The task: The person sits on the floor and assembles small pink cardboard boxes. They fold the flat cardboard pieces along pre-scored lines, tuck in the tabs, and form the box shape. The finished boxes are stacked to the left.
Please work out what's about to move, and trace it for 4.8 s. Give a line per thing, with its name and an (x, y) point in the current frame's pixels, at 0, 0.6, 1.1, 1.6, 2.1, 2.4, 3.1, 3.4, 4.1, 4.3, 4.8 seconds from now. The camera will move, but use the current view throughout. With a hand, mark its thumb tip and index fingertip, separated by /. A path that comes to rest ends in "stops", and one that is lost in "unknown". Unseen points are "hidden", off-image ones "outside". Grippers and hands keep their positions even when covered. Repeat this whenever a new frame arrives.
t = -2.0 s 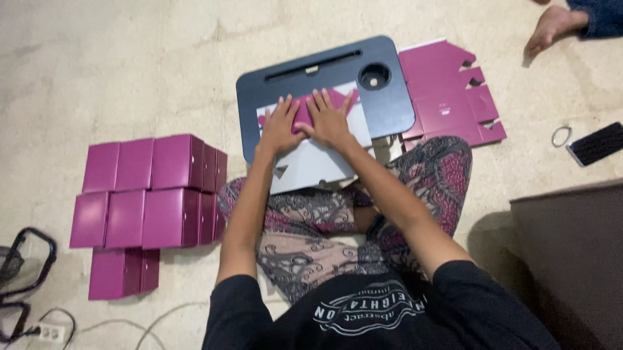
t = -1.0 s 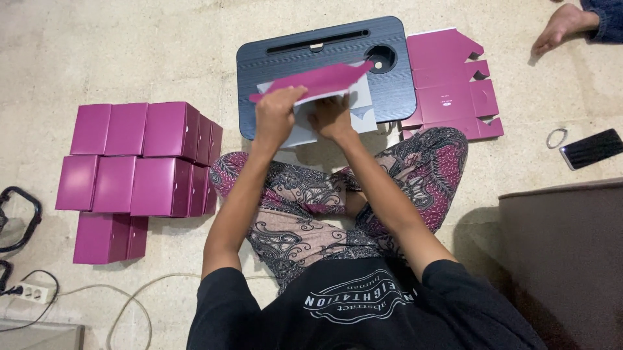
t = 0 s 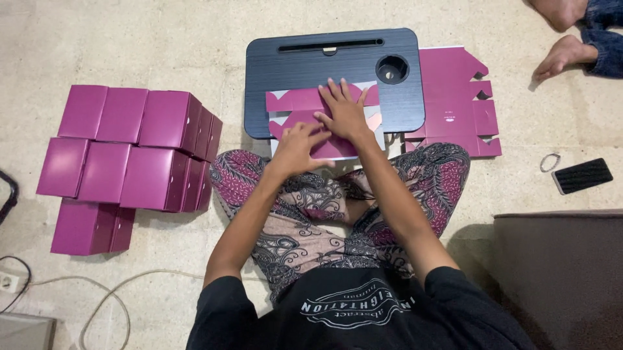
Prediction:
pink and white cardboard box blank: (324, 123) (323, 121) (323, 121) (323, 108) (323, 94) (323, 87) (318, 78) (313, 77) (309, 73) (308, 76) (308, 69)
left hand: (334, 166)/(329, 137) (322, 114)/(309, 90) (274, 109)/(280, 100) (273, 78)/(268, 76) (288, 89)/(279, 65) (331, 164)/(343, 123) (321, 140)/(327, 137) (322, 124)/(324, 118) (320, 110)/(321, 106) (324, 103)/(315, 103) (319, 105)/(319, 85)
right hand: (317, 116)/(319, 89) (319, 118)/(319, 93) (381, 103)/(368, 83) (372, 67)/(374, 72) (366, 64)/(375, 68) (367, 64)/(376, 68) (373, 61)/(377, 54) (391, 56)/(391, 49) (315, 139)/(310, 121) (315, 147)/(310, 120) (317, 146)/(312, 118)

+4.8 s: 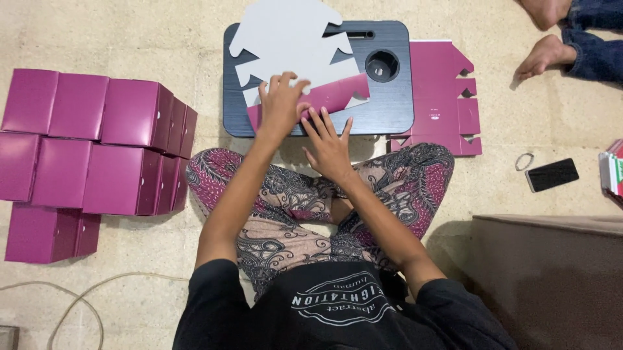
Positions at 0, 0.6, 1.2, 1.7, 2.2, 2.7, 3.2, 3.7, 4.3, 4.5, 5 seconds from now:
pink and white cardboard box blank: (297, 66) (311, 65) (311, 66) (309, 65) (311, 62) (311, 110) (299, 126) stops
left hand: (308, 105)/(308, 84) (310, 138)/(311, 112) (315, 140)/(312, 115) (315, 139)/(310, 114) (269, 120)/(251, 102) (320, 182)/(329, 186) (354, 178)/(353, 159) (369, 133)/(356, 97) (376, 129)/(357, 94) (377, 127)/(357, 93) (359, 131)/(345, 90)
right hand: (305, 149)/(301, 119) (309, 148)/(306, 118) (313, 148)/(315, 116) (322, 144)/(325, 112) (339, 165)/(344, 151) (365, 128)/(388, 114) (363, 79)/(368, 77) (364, 92)/(367, 74) (357, 94)/(362, 71) (357, 68)/(358, 73) (357, 108)/(351, 97)

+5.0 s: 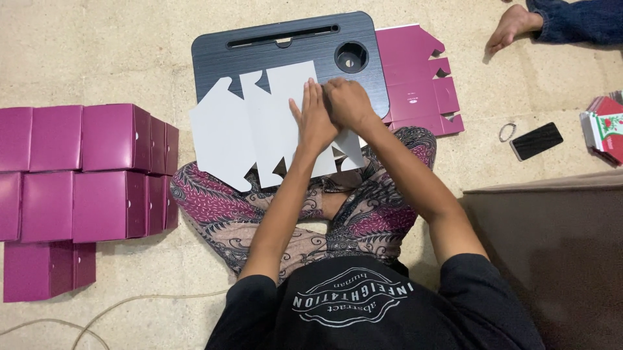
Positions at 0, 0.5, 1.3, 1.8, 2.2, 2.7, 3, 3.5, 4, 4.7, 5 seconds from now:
left hand: (338, 122)/(319, 83) (332, 124)/(324, 86) (290, 95)/(281, 54) (291, 96)/(283, 65) (287, 92)/(286, 76) (296, 110)/(297, 91) (289, 118)/(291, 92) (290, 122)/(283, 86) (263, 97)/(249, 65) (268, 75)/(257, 67) (263, 98)/(259, 79)
right hand: (333, 100)/(326, 89) (330, 112)/(325, 87) (289, 113)/(287, 108) (287, 112)/(285, 107) (297, 102)/(303, 99) (289, 107)/(309, 90) (287, 113)/(291, 96) (296, 113)/(296, 96) (290, 102)/(294, 94) (261, 101)/(267, 65) (260, 115)/(265, 64)

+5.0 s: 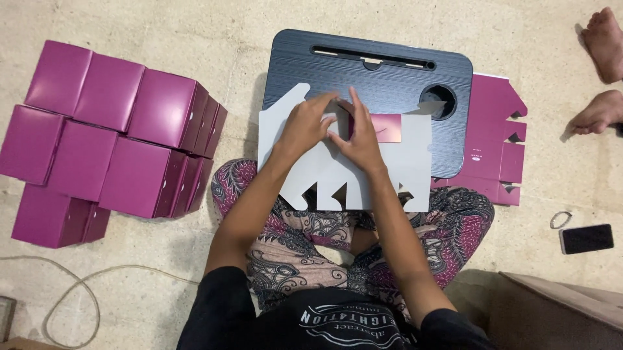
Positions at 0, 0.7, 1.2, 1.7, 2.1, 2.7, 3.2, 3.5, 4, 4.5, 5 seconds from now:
pink and white cardboard box blank: (344, 154) (347, 159) (349, 156) (348, 157) (352, 145) (357, 141) (357, 140) (355, 133) stops
left hand: (334, 120)/(338, 99) (321, 147)/(321, 122) (301, 125)/(284, 90) (300, 107)/(283, 89) (290, 109)/(292, 96) (278, 127)/(294, 117) (303, 148)/(295, 121) (300, 133)/(295, 102) (294, 191)/(311, 169) (292, 161)/(293, 162) (292, 151)/(295, 148)
right hand: (326, 136)/(351, 88) (326, 134)/(330, 123) (322, 131)/(312, 107) (309, 128)/(316, 95) (303, 126)/(317, 78) (314, 123)/(300, 109) (315, 128)/(297, 118) (320, 144)/(301, 126) (325, 189)/(307, 160) (310, 161)/(314, 157) (308, 151)/(323, 127)

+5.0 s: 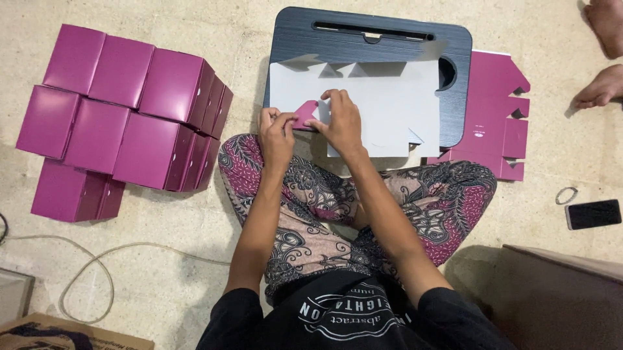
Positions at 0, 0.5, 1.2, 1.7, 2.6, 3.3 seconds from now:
pink and white cardboard box blank: (354, 103) (358, 104) (356, 99) (354, 99) (348, 93) (349, 88)
left hand: (292, 123)/(296, 120) (312, 147)/(331, 131) (335, 119)/(325, 119) (330, 116)/(332, 115) (347, 133)/(346, 135) (355, 118)/(350, 96)
right hand: (309, 124)/(322, 97) (340, 172)/(344, 127) (345, 122)/(351, 122) (344, 128)/(350, 112) (380, 157)/(372, 136) (374, 126)/(408, 87)

